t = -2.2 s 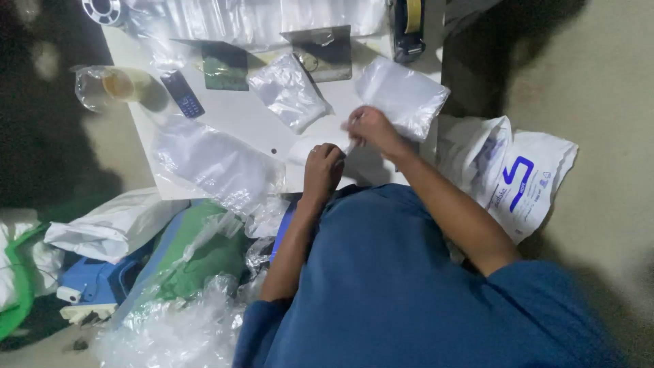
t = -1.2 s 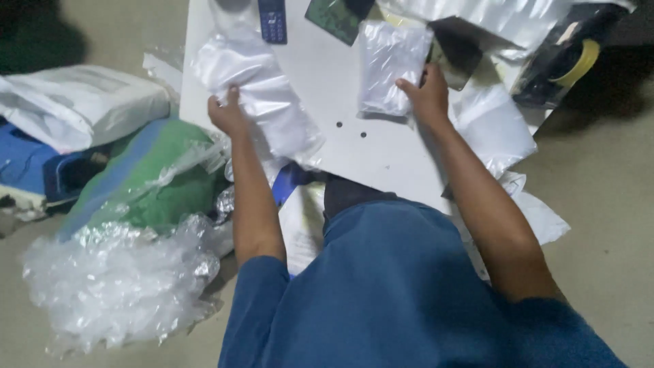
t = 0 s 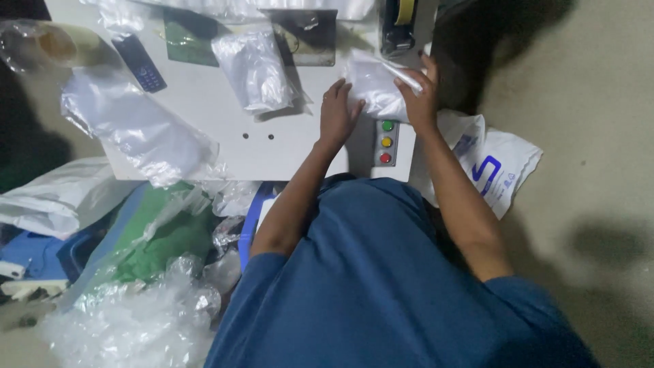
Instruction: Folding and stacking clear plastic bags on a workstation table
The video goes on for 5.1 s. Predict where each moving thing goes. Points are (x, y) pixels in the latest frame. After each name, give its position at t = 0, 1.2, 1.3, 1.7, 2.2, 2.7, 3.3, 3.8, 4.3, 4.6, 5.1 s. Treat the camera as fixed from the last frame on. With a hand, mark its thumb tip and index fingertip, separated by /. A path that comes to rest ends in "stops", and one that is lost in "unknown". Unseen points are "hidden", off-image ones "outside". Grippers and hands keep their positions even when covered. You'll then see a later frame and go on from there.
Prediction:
loose bundle of clear plastic bags: (381, 87) (397, 84) (392, 84) stops
stack of clear plastic bags: (322, 6) (322, 6) (322, 6) (322, 6) outside outside (343, 187) (356, 191) (333, 112) (287, 152) (300, 136)
stack of clear plastic bags: (215, 8) (215, 8) (215, 8) (215, 8) outside (150, 43) (299, 115) stops
left hand: (363, 100)/(349, 84) (387, 104)/(389, 74) (383, 97)/(378, 76) (135, 44)/(153, 36) outside/(130, 9) (201, 89)/(202, 84) (294, 161)/(260, 111) (343, 214)/(316, 165) (314, 157)/(308, 141) (282, 156)/(298, 141) (217, 364)/(238, 332)
right hand: (396, 77)/(401, 69) (411, 87)/(439, 68) (411, 93)/(431, 75) (376, 24)/(379, 23) outside (421, 11)/(456, 10) (408, 219)/(390, 197) (379, 182)/(370, 180) (343, 138)/(340, 127) (325, 157)/(327, 126) (312, 154)/(324, 123)

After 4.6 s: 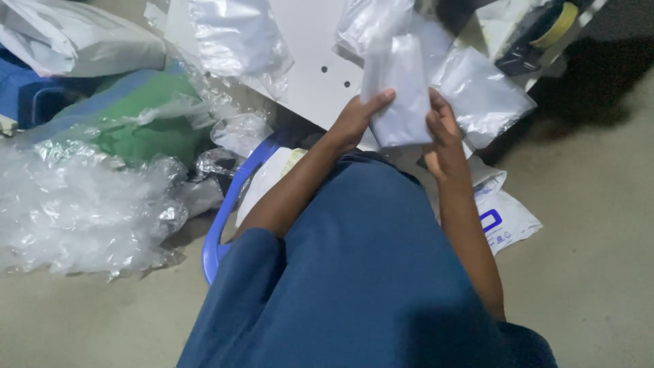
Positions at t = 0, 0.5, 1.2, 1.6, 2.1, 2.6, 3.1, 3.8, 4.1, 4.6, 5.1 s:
stack of clear plastic bags: (398, 90) (431, 81) (379, 87) (441, 85) (445, 88) (374, 85) (385, 104) (392, 84) (395, 88) (399, 96) (405, 104)
stack of clear plastic bags: (431, 46) (431, 46) (431, 46) (431, 46) (431, 46) (431, 46) (431, 46) (431, 46) (396, 87) (411, 111) (382, 139)
single clear plastic bag: hidden hidden hidden hidden (256, 19) (284, 17) (374, 64) (402, 66) (417, 97) stops
left hand: (392, 92)/(395, 91) (294, 244)/(335, 220) (366, 76)/(374, 57) (297, 69)/(293, 81) (261, 36)/(262, 38) (337, 58)/(326, 59) (371, 47)/(374, 54) (441, 125)/(444, 123) (386, 77)/(349, 61) (395, 151)/(388, 118) (365, 148)/(378, 98)
right hand: (428, 115)/(430, 92) (415, 107)/(435, 85) (365, 104)/(383, 84) (416, 103)/(435, 95) (415, 105)/(442, 99) (360, 100)/(371, 94) (384, 118)/(380, 89) (401, 116)/(395, 102) (430, 120)/(439, 109) (415, 142)/(418, 123) (405, 144)/(390, 146)

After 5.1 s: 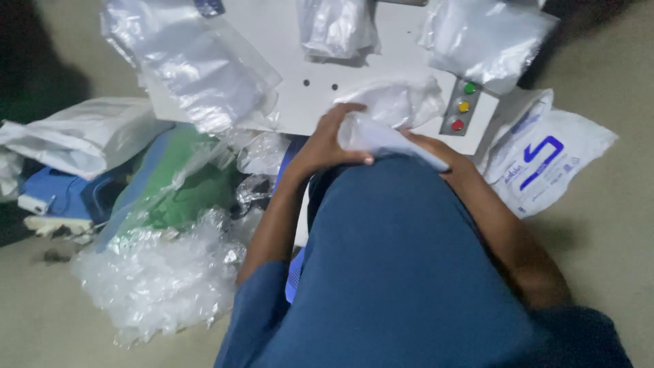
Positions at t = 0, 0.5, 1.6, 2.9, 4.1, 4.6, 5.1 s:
stack of clear plastic bags: (388, 141) (356, 75) (358, 96) (399, 84) (400, 117) (404, 115) (400, 95)
single clear plastic bag: hidden hidden hidden (234, 70) (328, 94) (360, 103) (396, 96)
left hand: (373, 164)/(366, 106) (348, 77)/(357, 72) (349, 113)/(344, 86) (247, 75)/(242, 80) (366, 72)/(367, 73) (411, 105)/(408, 98) (401, 106)/(405, 82)
right hand: (416, 129)/(401, 135) (374, 94)/(374, 78) (375, 94)/(384, 69) (420, 95)/(426, 97) (426, 109)/(422, 104) (413, 104)/(406, 101) (422, 65)/(426, 53)

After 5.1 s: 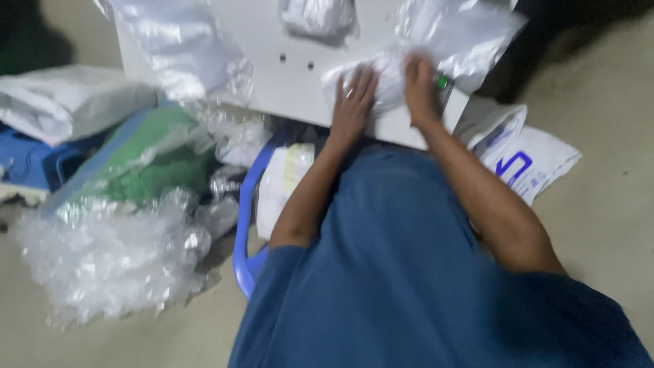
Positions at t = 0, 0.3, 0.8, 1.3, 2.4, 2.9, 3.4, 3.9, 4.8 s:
stack of clear plastic bags: (380, 84) (375, 81) (372, 101) (361, 87) (371, 95) (367, 44) (366, 41) (356, 3) outside
single clear plastic bag: (376, 84) (375, 81) (372, 101) (361, 87) (371, 95) (367, 44) (366, 41) (356, 3) outside
left hand: (378, 92)/(384, 67) (373, 75)/(377, 54) (367, 91)/(367, 70) (360, 70)/(361, 64) (369, 76)/(358, 73) (364, 57)/(362, 60) (375, 67)/(376, 67) outside (433, 50)/(449, 9)
right hand: (406, 59)/(412, 49) (386, 66)/(383, 37) (377, 95)/(382, 40) (362, 92)/(367, 68) (386, 73)/(388, 59) outside (428, 31)/(430, 42) outside (474, 26)/(492, 27)

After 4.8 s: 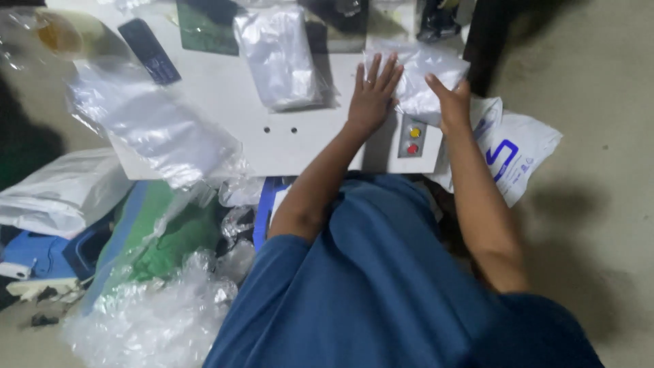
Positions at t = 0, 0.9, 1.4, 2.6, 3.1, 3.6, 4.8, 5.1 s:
loose bundle of clear plastic bags: (419, 78) (394, 130) (371, 136) (421, 84) stops
stack of clear plastic bags: hidden hidden hidden hidden outside outside (379, 213) (361, 185)
stack of clear plastic bags: hidden hidden hidden hidden outside (91, 14) (345, 83) (345, 83)
left hand: (397, 98)/(401, 66) (227, 150)/(225, 151) (217, 143)/(219, 142) (214, 130)/(194, 136) (132, 13)/(163, 12) outside (354, 216)/(338, 219) (347, 211)/(333, 177)
right hand: (428, 78)/(444, 71) (386, 146)/(390, 136) (369, 146)/(372, 142) (422, 90)/(437, 84) (409, 5)/outside outside (398, 210)/(397, 183) (394, 203)/(383, 181)

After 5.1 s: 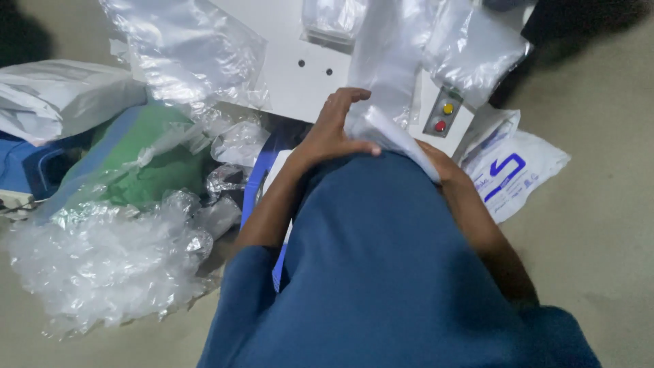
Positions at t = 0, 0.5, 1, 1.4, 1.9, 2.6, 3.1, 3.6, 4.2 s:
stack of clear plastic bags: (393, 138) (379, 69) (412, 71) (403, 84) (356, 85) (389, 87) (420, 75) (408, 61) (404, 81)
single clear plastic bag: hidden hidden hidden (226, 55) (273, 73) (368, 82) (384, 81) (414, 45) (416, 81)
left hand: (380, 153)/(373, 115) (371, 81)/(362, 74) (270, 53)/(271, 56) (253, 56)/(252, 64) (319, 58)/(311, 69) (350, 50)/(350, 55) (368, 54)/(370, 78) (432, 83)/(430, 81) (471, 105)/(467, 103)
right hand: (415, 172)/(407, 150) (386, 97)/(397, 76) (391, 99)/(404, 77) (404, 98)/(415, 79) (363, 97)/(370, 72) (417, 115)/(403, 76) (416, 92)/(428, 77) (414, 116)/(414, 114) (411, 106)/(404, 99)

